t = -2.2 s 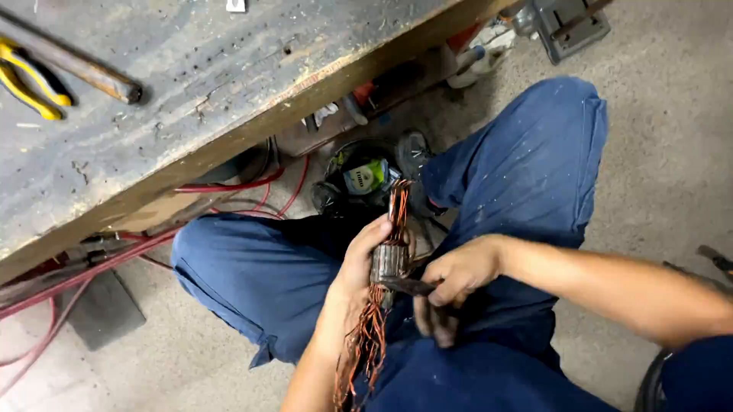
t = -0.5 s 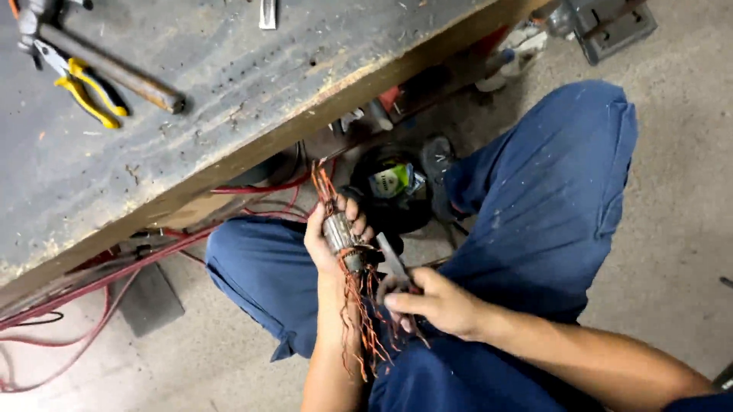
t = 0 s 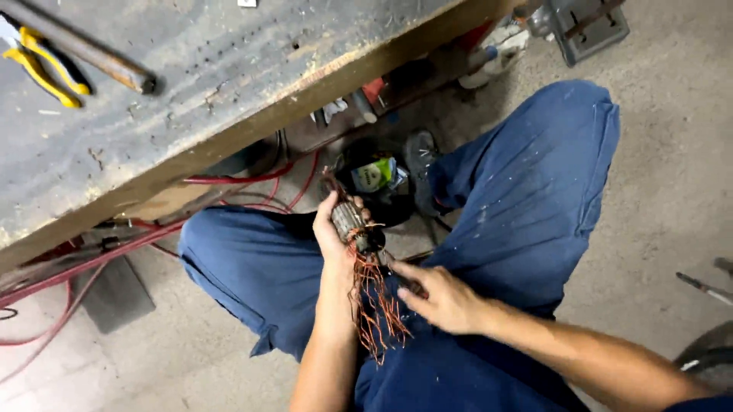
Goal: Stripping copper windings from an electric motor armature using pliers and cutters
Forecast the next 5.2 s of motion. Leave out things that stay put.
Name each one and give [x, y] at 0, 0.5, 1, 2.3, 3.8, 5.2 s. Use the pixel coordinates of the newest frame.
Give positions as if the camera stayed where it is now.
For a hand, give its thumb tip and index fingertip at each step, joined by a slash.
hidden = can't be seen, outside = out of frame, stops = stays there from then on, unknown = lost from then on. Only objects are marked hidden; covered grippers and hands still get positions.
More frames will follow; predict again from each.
motor armature with copper windings: [348, 221] [362, 199] [369, 200] [438, 192] [365, 198] [371, 216]
black needle-nose pliers: [410, 283] [421, 216] [409, 207] [447, 229] [415, 254] [403, 148]
left hand: [334, 193]/[350, 199] [351, 179]/[361, 184] [372, 166]/[365, 180] [466, 344]/[480, 308] [362, 193]/[375, 185] [360, 194]/[391, 173]
right hand: [400, 289]/[384, 263] [413, 237]/[408, 238] [391, 219]/[394, 224] [454, 175]/[433, 183] [388, 269]/[405, 240] [378, 178]/[379, 171]

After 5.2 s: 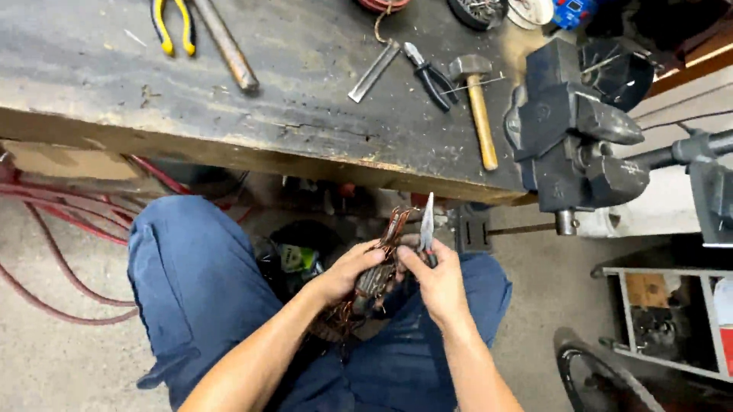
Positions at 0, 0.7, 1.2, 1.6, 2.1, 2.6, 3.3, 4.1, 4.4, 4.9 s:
motor armature with copper windings: [376, 275] [387, 283] [382, 283] [398, 305] [403, 311] [402, 298] [402, 297] [401, 288] [400, 299] [404, 300]
black needle-nose pliers: [426, 238] [450, 258] [442, 294] [443, 331] [429, 330] [428, 326] [416, 316] [416, 309] [420, 326] [418, 321]
left hand: [385, 253]/[407, 250] [403, 257]/[406, 263] [381, 246]/[400, 262] [405, 272]/[417, 289] [415, 283]/[428, 301] [410, 269]/[420, 286] [415, 273]/[423, 272] [404, 261]/[414, 276] [405, 271]/[418, 284] [417, 271]/[426, 273]
right hand: [397, 249]/[398, 245] [418, 263]/[420, 263] [426, 309]/[422, 303] [447, 348]/[433, 351] [429, 358]/[439, 359] [417, 351]/[436, 344] [414, 325]/[424, 324] [414, 317]/[424, 319] [411, 361]/[432, 342] [415, 332]/[417, 344]

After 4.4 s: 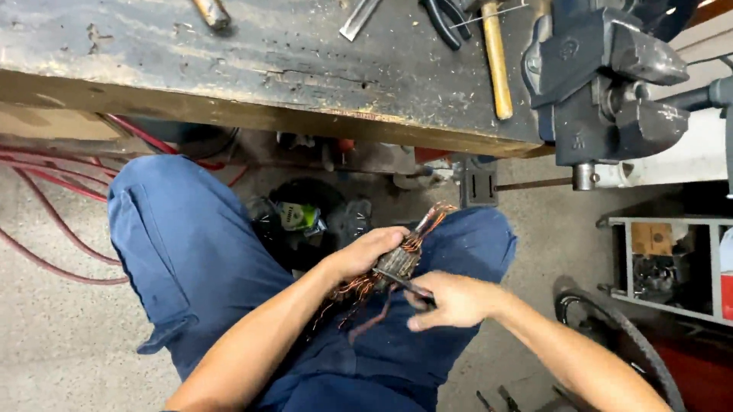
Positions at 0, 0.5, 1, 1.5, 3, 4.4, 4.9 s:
motor armature with copper windings: [396, 264] [401, 266] [395, 271] [394, 258] [318, 190] [330, 189] [357, 195]
black needle-nose pliers: [417, 292] [416, 286] [413, 303] [405, 288] [412, 253] [356, 254] [433, 235]
left hand: [401, 235]/[415, 248] [413, 236]/[424, 236] [405, 246]/[417, 248] [406, 237]/[416, 234] [307, 166]/[324, 165] [335, 169]/[327, 170] [344, 182]/[353, 178]
right hand: [408, 327]/[429, 307] [412, 297]/[414, 308] [399, 338]/[419, 322] [403, 302]/[399, 309] [397, 250]/[389, 247] [342, 258]/[354, 241] [411, 240]/[406, 233]

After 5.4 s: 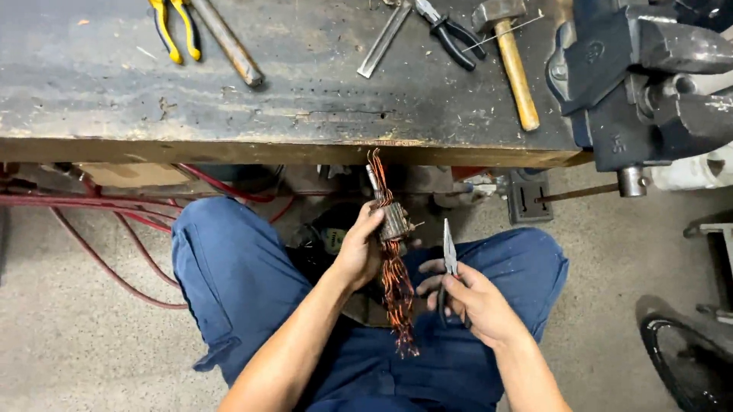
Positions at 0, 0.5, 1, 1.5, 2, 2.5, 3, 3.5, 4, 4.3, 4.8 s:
motor armature with copper windings: [393, 221] [388, 221] [404, 281] [408, 294] [416, 283] [417, 276] [426, 289] [431, 313] [425, 282] [436, 292] [427, 272]
black needle-nose pliers: [450, 267] [442, 263] [454, 301] [453, 313] [443, 298] [445, 297] [470, 310] [470, 330] [462, 305] [468, 313] [450, 288]
left hand: [382, 212]/[390, 206] [378, 213]/[391, 206] [395, 258]/[418, 242] [401, 274]/[431, 271] [409, 265]/[426, 249] [414, 253]/[428, 249] [427, 269]/[443, 263] [437, 286]/[458, 290] [424, 261]/[440, 253] [436, 269]/[456, 264] [423, 252]/[436, 246]
right hand: [443, 277]/[424, 268] [433, 271]/[416, 261] [462, 320]/[432, 333] [467, 324]/[459, 344] [441, 317]/[440, 333] [437, 309]/[445, 316] [471, 334]/[491, 335] [484, 348]/[479, 369] [460, 328]/[477, 332] [464, 325]/[447, 330] [456, 302]/[464, 300]

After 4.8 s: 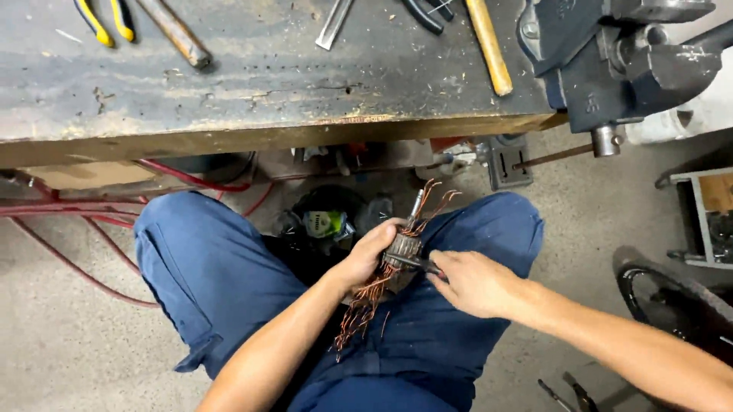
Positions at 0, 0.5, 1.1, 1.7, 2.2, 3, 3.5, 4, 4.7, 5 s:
motor armature with copper windings: [403, 251] [409, 255] [401, 246] [415, 262] [410, 270] [415, 271] [403, 256] [412, 260] [395, 246] [337, 217]
black needle-nose pliers: [426, 265] [439, 271] [423, 267] [440, 282] [427, 290] [431, 292] [424, 282] [424, 286] [414, 282] [416, 260]
left hand: [397, 232]/[410, 224] [408, 230]/[423, 228] [396, 223]/[408, 217] [416, 243]/[430, 236] [413, 250]/[427, 245] [416, 247]/[431, 246] [398, 233]/[412, 231] [406, 235]/[422, 235] [388, 222]/[403, 220] [315, 191]/[356, 192]
right hand: [432, 279]/[441, 276] [441, 282]/[431, 300] [422, 275]/[433, 279] [447, 293]/[433, 309] [426, 297]/[431, 306] [430, 303]/[447, 314] [413, 301]/[437, 297] [420, 301]/[430, 324] [428, 297]/[428, 283] [412, 270]/[406, 271]

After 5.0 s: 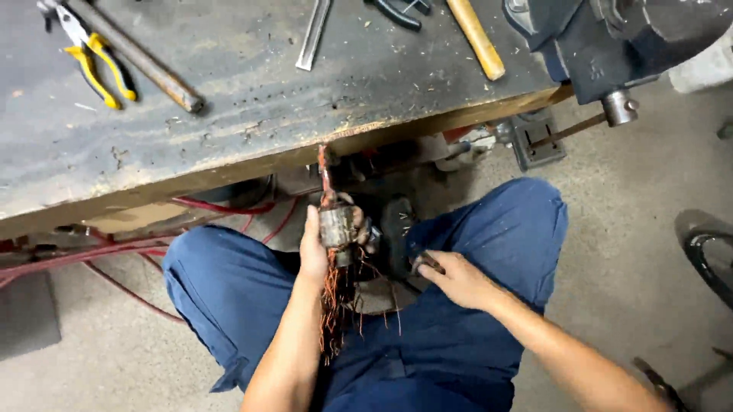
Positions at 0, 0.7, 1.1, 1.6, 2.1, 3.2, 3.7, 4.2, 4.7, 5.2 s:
motor armature with copper windings: [336, 227] [343, 224] [354, 222] [355, 228] [383, 241] [382, 242] [410, 276] [429, 281] [419, 273] [416, 267]
black needle-nose pliers: [424, 259] [383, 259] [383, 263] [421, 231] [423, 196] [419, 256] [449, 292] [457, 284] [450, 290] [449, 277]
left hand: [310, 205]/[352, 199] [342, 217]/[347, 201] [333, 212]/[363, 201] [360, 232]/[354, 196] [394, 244]/[392, 207] [367, 226]/[400, 219] [409, 249]/[438, 244] [433, 262]/[455, 267] [423, 254]/[436, 270] [409, 237]/[426, 278]
right hand: [421, 269]/[415, 270] [376, 266]/[366, 260] [370, 267]/[364, 262] [403, 236]/[399, 226] [394, 198]/[398, 199] [400, 259]/[396, 255] [444, 311]/[445, 327] [454, 317]/[472, 309] [443, 322]/[472, 318] [439, 291]/[462, 307]

